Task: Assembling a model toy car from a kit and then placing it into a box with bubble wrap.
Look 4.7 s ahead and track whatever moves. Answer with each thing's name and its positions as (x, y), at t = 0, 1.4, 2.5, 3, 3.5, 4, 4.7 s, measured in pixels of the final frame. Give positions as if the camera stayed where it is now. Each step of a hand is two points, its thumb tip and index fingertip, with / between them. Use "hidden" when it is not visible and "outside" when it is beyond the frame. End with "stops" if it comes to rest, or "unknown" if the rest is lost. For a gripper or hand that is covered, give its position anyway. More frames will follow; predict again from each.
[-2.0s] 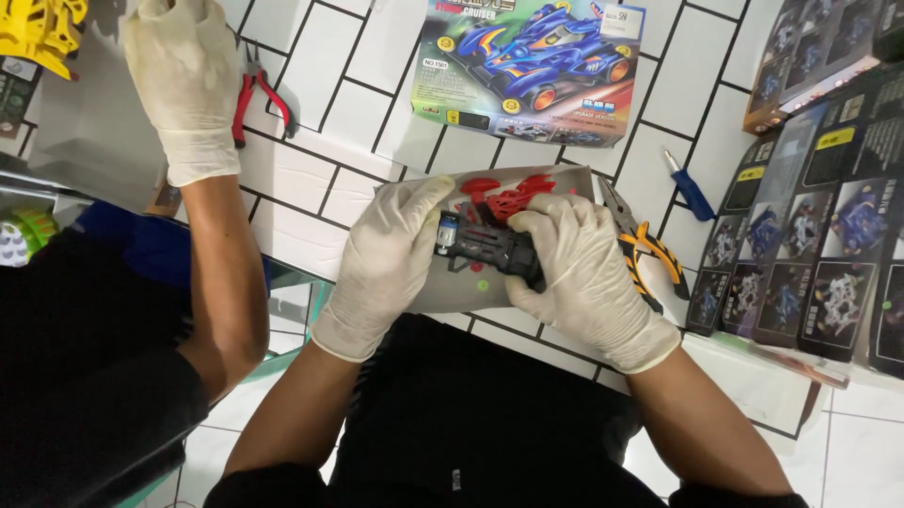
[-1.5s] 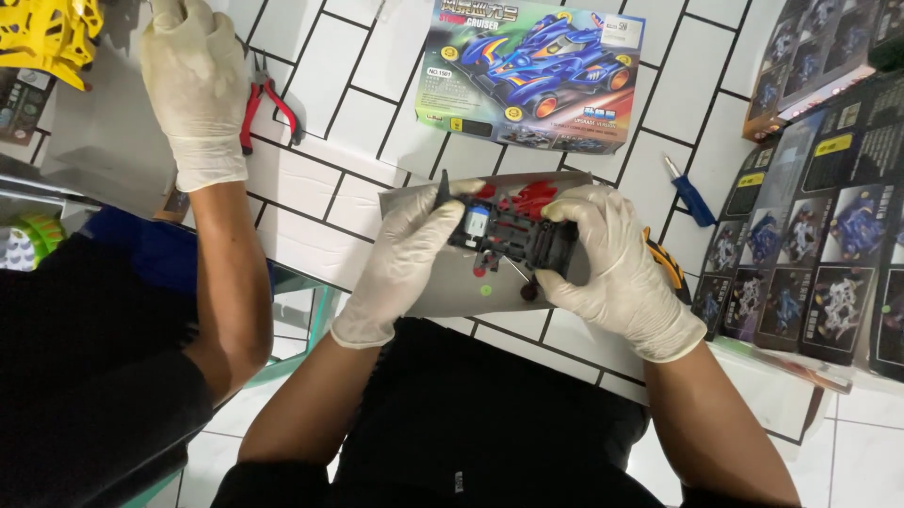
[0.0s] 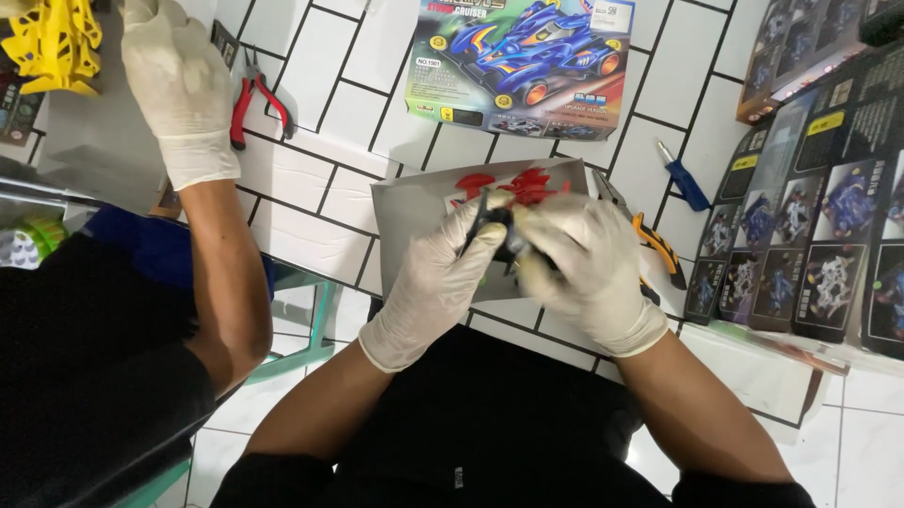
black toy car chassis: (500, 236) (446, 239) (413, 207) stops
small silver and blue motor: hidden (556, 210) (488, 215) (496, 218) (486, 222) (504, 228) (507, 234)
yellow and black long-nose pliers: (638, 230) (638, 230) (626, 228) (637, 240) (542, 324) (533, 320) (533, 318)
left hand: (498, 213)/(504, 188) (435, 196)/(418, 149) (479, 225)/(486, 197) (506, 222)/(505, 186) (490, 215)/(498, 176) (502, 219)/(514, 201) (517, 234)/(523, 208)
right hand: (536, 238)/(521, 221) (566, 202)/(556, 189) (616, 267)/(653, 244) (655, 271)/(640, 291) (595, 368)/(591, 390) (583, 370)/(537, 354) (566, 364)/(516, 334)

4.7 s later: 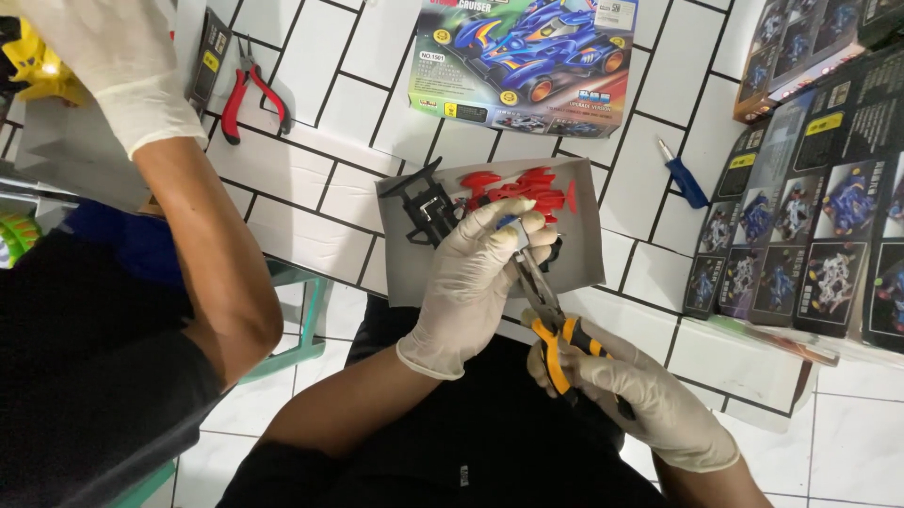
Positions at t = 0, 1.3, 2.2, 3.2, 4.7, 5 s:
black toy car chassis: (429, 212) (429, 212) (429, 212) (429, 212) (453, 235) (443, 236)
small silver and blue motor: (514, 231) (496, 238) (519, 237) (480, 208) (520, 260) (520, 260)
yellow and black long-nose pliers: (551, 317) (529, 329) (548, 330) (576, 299) (629, 228) (627, 229)
left hand: (524, 232)/(530, 205) (496, 243)/(533, 242) (521, 240)/(558, 243) (492, 224)/(489, 203) (410, 199)/(410, 182) (413, 199)/(396, 163)
right hand: (581, 362)/(524, 332) (541, 353)/(499, 375) (563, 367)/(509, 360) (598, 343)/(582, 368) (617, 256)/(628, 243) (612, 255)/(624, 245)

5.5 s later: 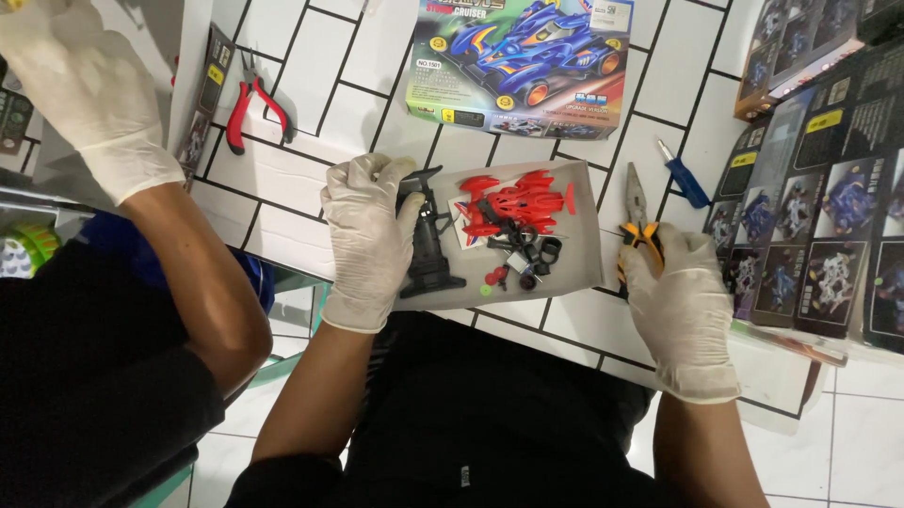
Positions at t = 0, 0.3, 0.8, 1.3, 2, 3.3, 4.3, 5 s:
black toy car chassis: (425, 237) (437, 229) (519, 192) (548, 204) (524, 155) (534, 166) (503, 170) (521, 176)
left hand: (421, 203)/(408, 167) (422, 194)/(406, 159) (480, 186)/(451, 170) (514, 261)/(521, 229) (501, 223)/(500, 190) (522, 232)/(506, 202) (489, 229)/(479, 195) (509, 242)/(490, 200)
right hand: (625, 256)/(657, 231) (625, 253)/(657, 204) (542, 206)/(564, 152) (548, 174)/(550, 108) (578, 182)/(572, 168) (531, 208)/(531, 206) (514, 208)/(507, 194) (516, 210)/(511, 192)

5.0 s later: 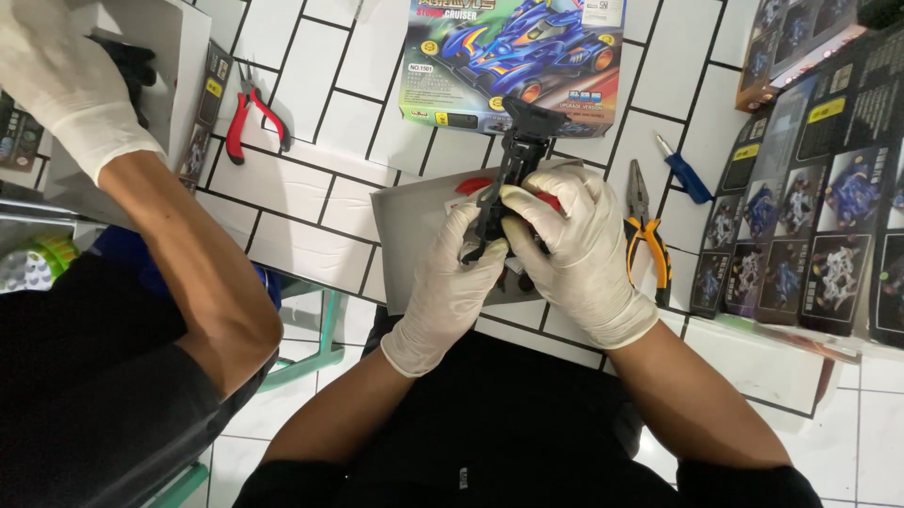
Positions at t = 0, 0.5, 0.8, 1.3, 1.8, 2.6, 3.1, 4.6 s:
black toy car chassis: (510, 176) (516, 174) (517, 174) (513, 177) (514, 178) (479, 234) (480, 252) (480, 252)
box lid with blue race car picture: (511, 54) (511, 54) (511, 54) (511, 54) (511, 54) (511, 54) (511, 54) (485, 144)
left hand: (503, 243)/(484, 201) (509, 244)/(493, 194) (505, 245)/(491, 193) (498, 250)/(487, 209) (508, 241)/(490, 198) (430, 261)/(443, 215) (440, 254)/(438, 219) (356, 192)/(365, 193)
right hand: (508, 211)/(501, 193) (503, 210)/(503, 198) (508, 209)/(506, 198) (511, 210)/(506, 206) (507, 219)/(514, 217) (529, 198)/(522, 174) (541, 227)/(526, 209) (565, 209)/(582, 147)

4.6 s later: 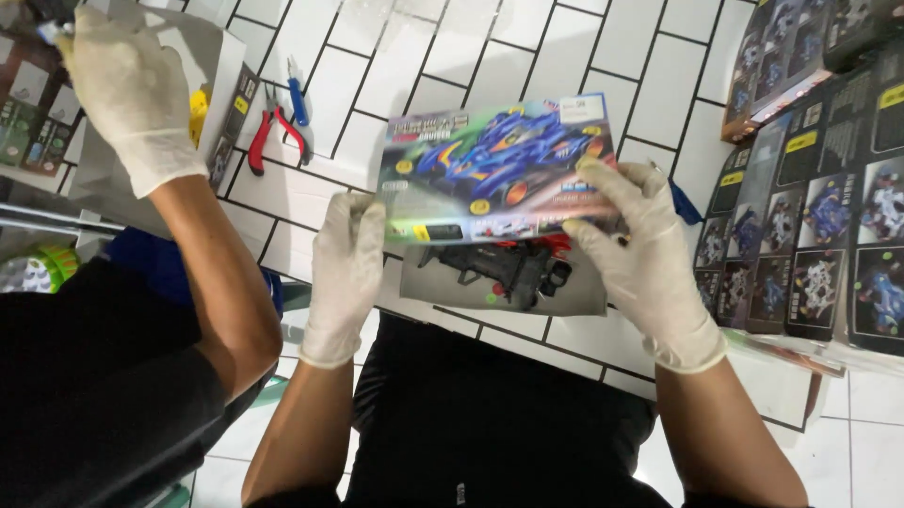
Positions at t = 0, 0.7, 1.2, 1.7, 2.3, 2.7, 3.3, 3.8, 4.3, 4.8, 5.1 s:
box lid with blue race car picture: (499, 165) (508, 242) (516, 243) (518, 237) (529, 245) (534, 245) (519, 234) stops
gray cardboard box tray with parts: (503, 260) (505, 313) (506, 314) (507, 311) hidden hidden hidden hidden hidden hidden hidden
left hand: (379, 203)/(385, 205) (393, 286)/(396, 284) (398, 285)/(405, 275) (395, 273)/(402, 267) (430, 288)/(425, 264) (437, 288)/(429, 255) (427, 277)/(410, 245) (436, 213)/(423, 169) (428, 221)/(413, 175) stops
right hand: (570, 226)/(586, 170) (590, 314)/(598, 254) (604, 310)/(609, 267) (603, 318)/(607, 273) (620, 310)/(643, 254) (626, 311)/(650, 247) (610, 295)/(630, 249) (608, 191)/(619, 158) (617, 173)/(600, 160) (610, 175)/(595, 161) (606, 184)/(609, 155)

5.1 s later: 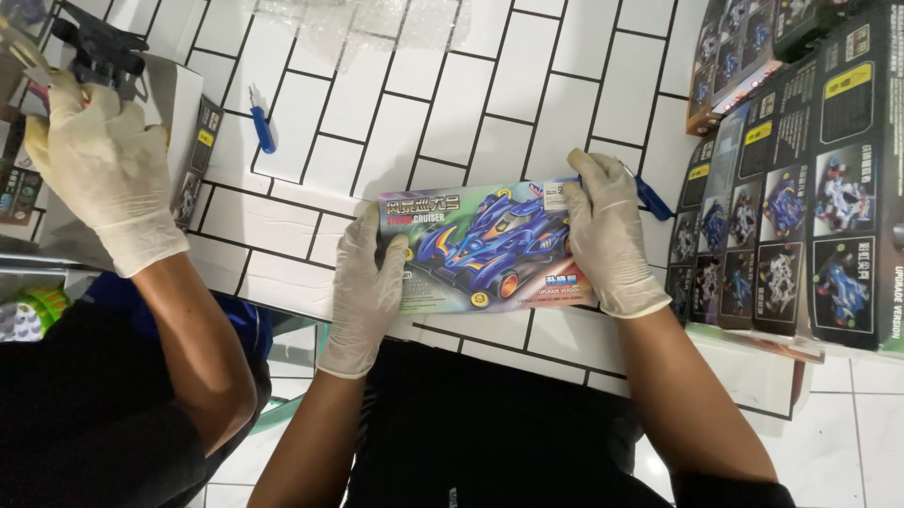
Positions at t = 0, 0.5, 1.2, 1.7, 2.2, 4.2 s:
box lid with blue race car picture: (489, 246) (485, 248) (500, 255) (753, 211) outside outside
left hand: (400, 239)/(377, 203) (398, 241)/(374, 213) (374, 257)/(387, 211) (713, 152)/(717, 83) outside (869, 328)/outside
right hand: (571, 189)/(571, 159) (577, 191)/(591, 163) (636, 293)/(656, 260) unknown

